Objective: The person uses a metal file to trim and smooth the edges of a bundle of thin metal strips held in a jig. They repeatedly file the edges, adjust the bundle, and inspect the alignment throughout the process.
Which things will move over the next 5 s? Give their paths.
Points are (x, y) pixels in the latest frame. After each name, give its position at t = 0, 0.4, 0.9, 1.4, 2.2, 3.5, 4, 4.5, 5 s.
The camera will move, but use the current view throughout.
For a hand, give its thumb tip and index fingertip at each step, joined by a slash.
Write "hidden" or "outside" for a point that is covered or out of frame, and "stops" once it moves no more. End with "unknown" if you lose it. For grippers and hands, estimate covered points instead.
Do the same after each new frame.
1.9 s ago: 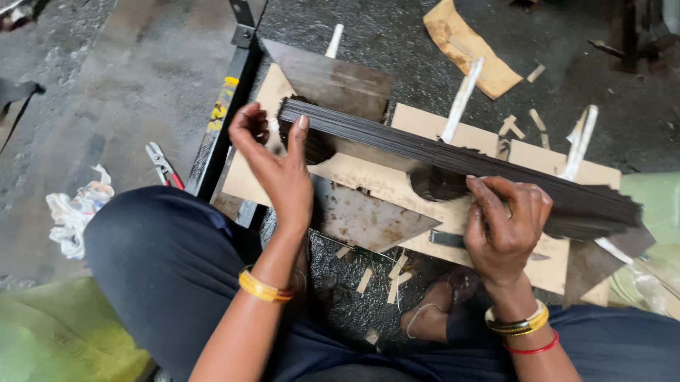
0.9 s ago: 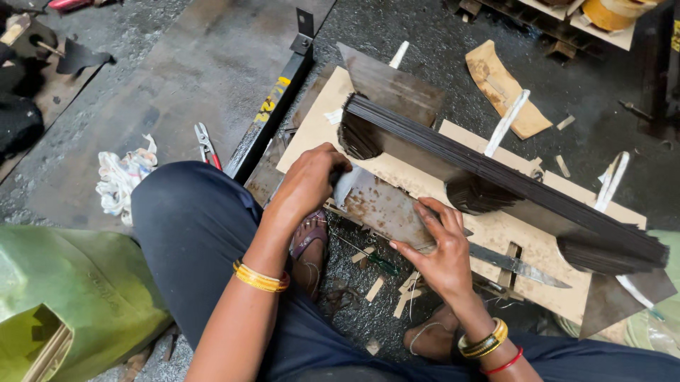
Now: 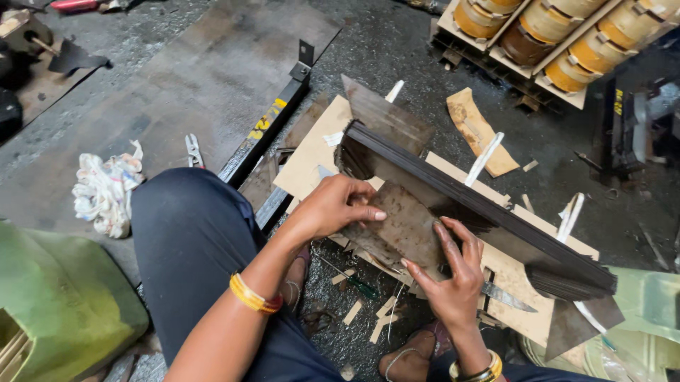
rust-speckled trapezoid metal sheet: (406, 225) (490, 236) (530, 160) (482, 144) (423, 155) (408, 164) hidden hidden hidden
left hand: (381, 210)/(373, 200) (449, 257)/(454, 246) (405, 223)/(405, 155) (397, 228)/(402, 163) (362, 169)/(374, 143) (357, 149)/(372, 138) unknown
right hand: (408, 261)/(439, 222) (546, 259)/(539, 244) (514, 198)/(523, 186) (484, 180)/(494, 179) (449, 181)/(447, 151) (451, 201)/(450, 196) (441, 193)/(446, 183) (448, 191)/(456, 183) (438, 269)/(433, 247)

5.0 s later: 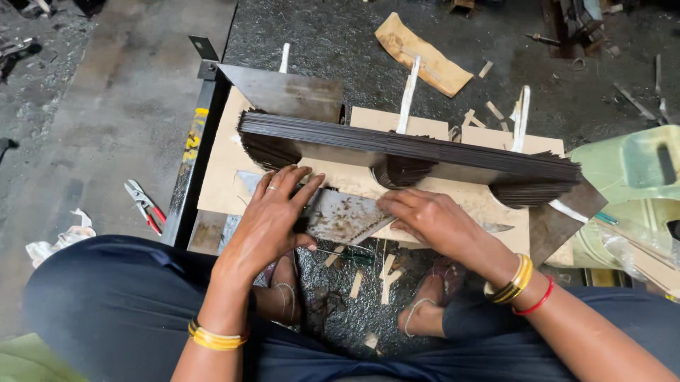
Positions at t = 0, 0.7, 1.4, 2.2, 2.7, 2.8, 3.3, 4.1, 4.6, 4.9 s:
metal file with dark handle: (491, 227) (491, 227) (451, 223) (593, 152) (519, 156) (510, 152) (490, 165) (499, 180) (571, 175) outside
rust-speckled trapezoid metal sheet: (327, 214) (327, 213) (327, 197) (312, 160) (320, 127) (327, 130) (354, 127) (518, 148) (511, 157) (489, 164)
left hand: (312, 245)/(321, 171) (309, 243)/(326, 180) (320, 195)/(336, 156) (280, 164)/(290, 135) (281, 143)/(277, 129) (286, 143)/(283, 128) (315, 139)/(313, 122) (462, 152)/(483, 134) (465, 154)/(487, 138) (470, 162)/(492, 148)
right hand: (394, 224)/(382, 204) (399, 217)/(380, 201) (456, 235)/(457, 202) (539, 181)/(549, 173) (476, 164)/(491, 141) (469, 160)/(480, 142) (455, 172)/(465, 157) (467, 179)/(476, 171) (530, 180)/(547, 164) (652, 191)/(677, 190)

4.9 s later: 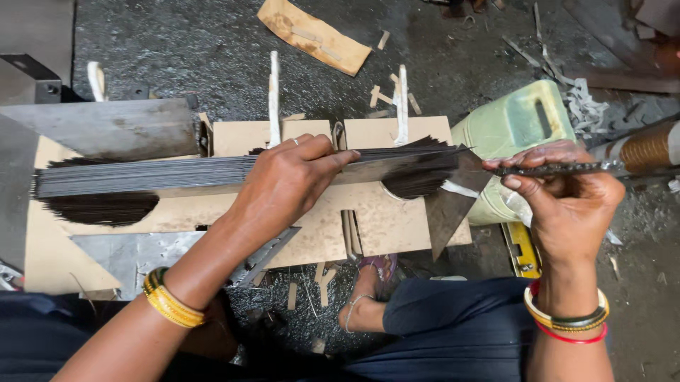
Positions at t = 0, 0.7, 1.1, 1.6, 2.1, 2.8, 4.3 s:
metal file with dark handle: (547, 170) (517, 149) (513, 148) (508, 148) (506, 148) (463, 159) (474, 180)
left hand: (333, 173)/(352, 154) (335, 176)/(362, 153) (335, 175)/(362, 151) (334, 175)/(361, 152) (338, 175)/(362, 152) (344, 176)/(364, 155) (356, 181)/(378, 161)
right hand: (506, 174)/(523, 171) (489, 153)/(502, 147) (488, 152)/(500, 145) (487, 152)/(499, 145) (486, 153)/(498, 145) (455, 159)/(458, 159) (467, 181)/(465, 177)

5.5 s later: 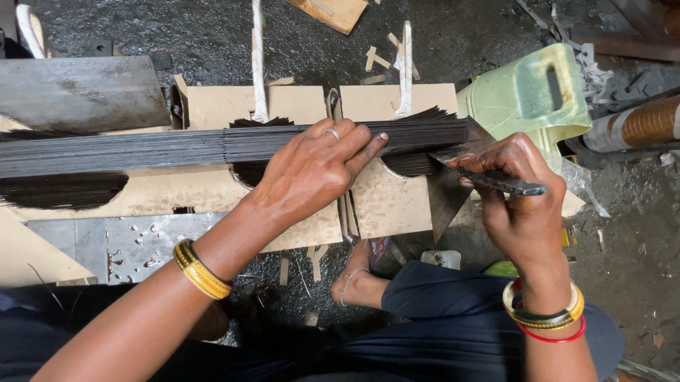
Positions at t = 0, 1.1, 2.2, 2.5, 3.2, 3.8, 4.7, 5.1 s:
metal file with dark handle: (489, 179) (551, 125) (379, 198) stops
dark pointed metal sheet: (452, 191) (452, 191) (478, 144) (477, 142) (480, 143) (475, 142) (466, 144) (460, 150)
left hand: (349, 157)/(382, 134) (359, 160)/(375, 139) (248, 178)/(260, 155) (253, 177)/(259, 159) (244, 169)/(248, 161) (258, 169)/(256, 158) (252, 167)/(249, 161) (162, 166)/(138, 130)
right hand: (479, 170)/(485, 171) (523, 134)/(537, 128) (470, 147)/(468, 143) (471, 148)/(467, 145) (459, 151)/(466, 149) (462, 149)/(468, 152) (465, 139)/(470, 146) (466, 136)/(470, 142)

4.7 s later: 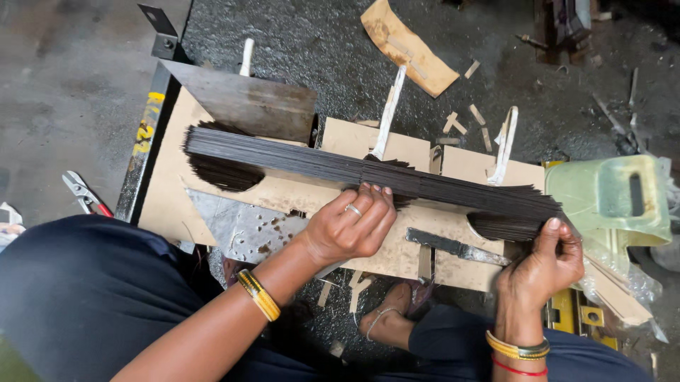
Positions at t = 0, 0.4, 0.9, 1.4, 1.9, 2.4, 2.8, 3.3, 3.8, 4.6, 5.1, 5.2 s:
rust-spotted trapezoid metal sheet: (260, 230) (260, 230) (260, 230) (291, 246) (276, 239) (277, 237) (281, 238) (301, 242) (566, 193) (502, 202) (461, 193) (459, 194)
dark pointed metal sheet: (552, 225) (545, 230) (544, 229) (528, 259) stops
left hand: (381, 197)/(381, 192) (321, 179)/(323, 150) (367, 207)/(369, 201) (261, 230)/(270, 213) (217, 233)/(254, 192) (218, 221)/(251, 187) (223, 221)/(246, 192) (270, 224)/(269, 208) (431, 271)/(440, 194) (417, 263)/(434, 203) (409, 210)/(429, 185) (414, 215)/(434, 191)
right hand: (553, 221)/(557, 228) (555, 218)/(558, 225) (551, 219)/(563, 225) (358, 262)/(363, 234) (297, 279)/(310, 213) (298, 277)/(306, 218) (297, 277)/(306, 219) (321, 275)/(343, 223) (591, 208)/(611, 184) (568, 218)/(563, 195) (513, 224)/(489, 197) (507, 224)/(484, 197)

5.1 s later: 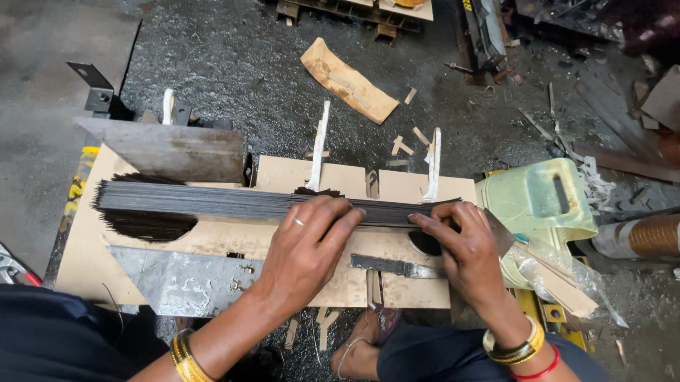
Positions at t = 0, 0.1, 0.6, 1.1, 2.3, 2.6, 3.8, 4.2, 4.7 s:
oil-stained trapezoid metal sheets: (207, 283) (207, 283) hidden hidden (231, 291) (233, 288) (251, 303) (268, 290) (290, 282)
left hand: (340, 236)/(353, 210) (347, 241)/(360, 215) (336, 239)/(356, 216) (342, 241)/(357, 219) (203, 320)/(221, 254) (199, 331)/(228, 248) (212, 364)/(235, 265) (236, 358)/(252, 259) (262, 346)/(271, 254)
right hand: (444, 237)/(418, 215) (440, 237)/(413, 215) (436, 236)/(433, 226) (442, 238)/(440, 227) (357, 291)/(349, 270) (316, 294)/(300, 270) (328, 276)/(318, 240) (343, 260)/(329, 240) (347, 255)/(336, 238)

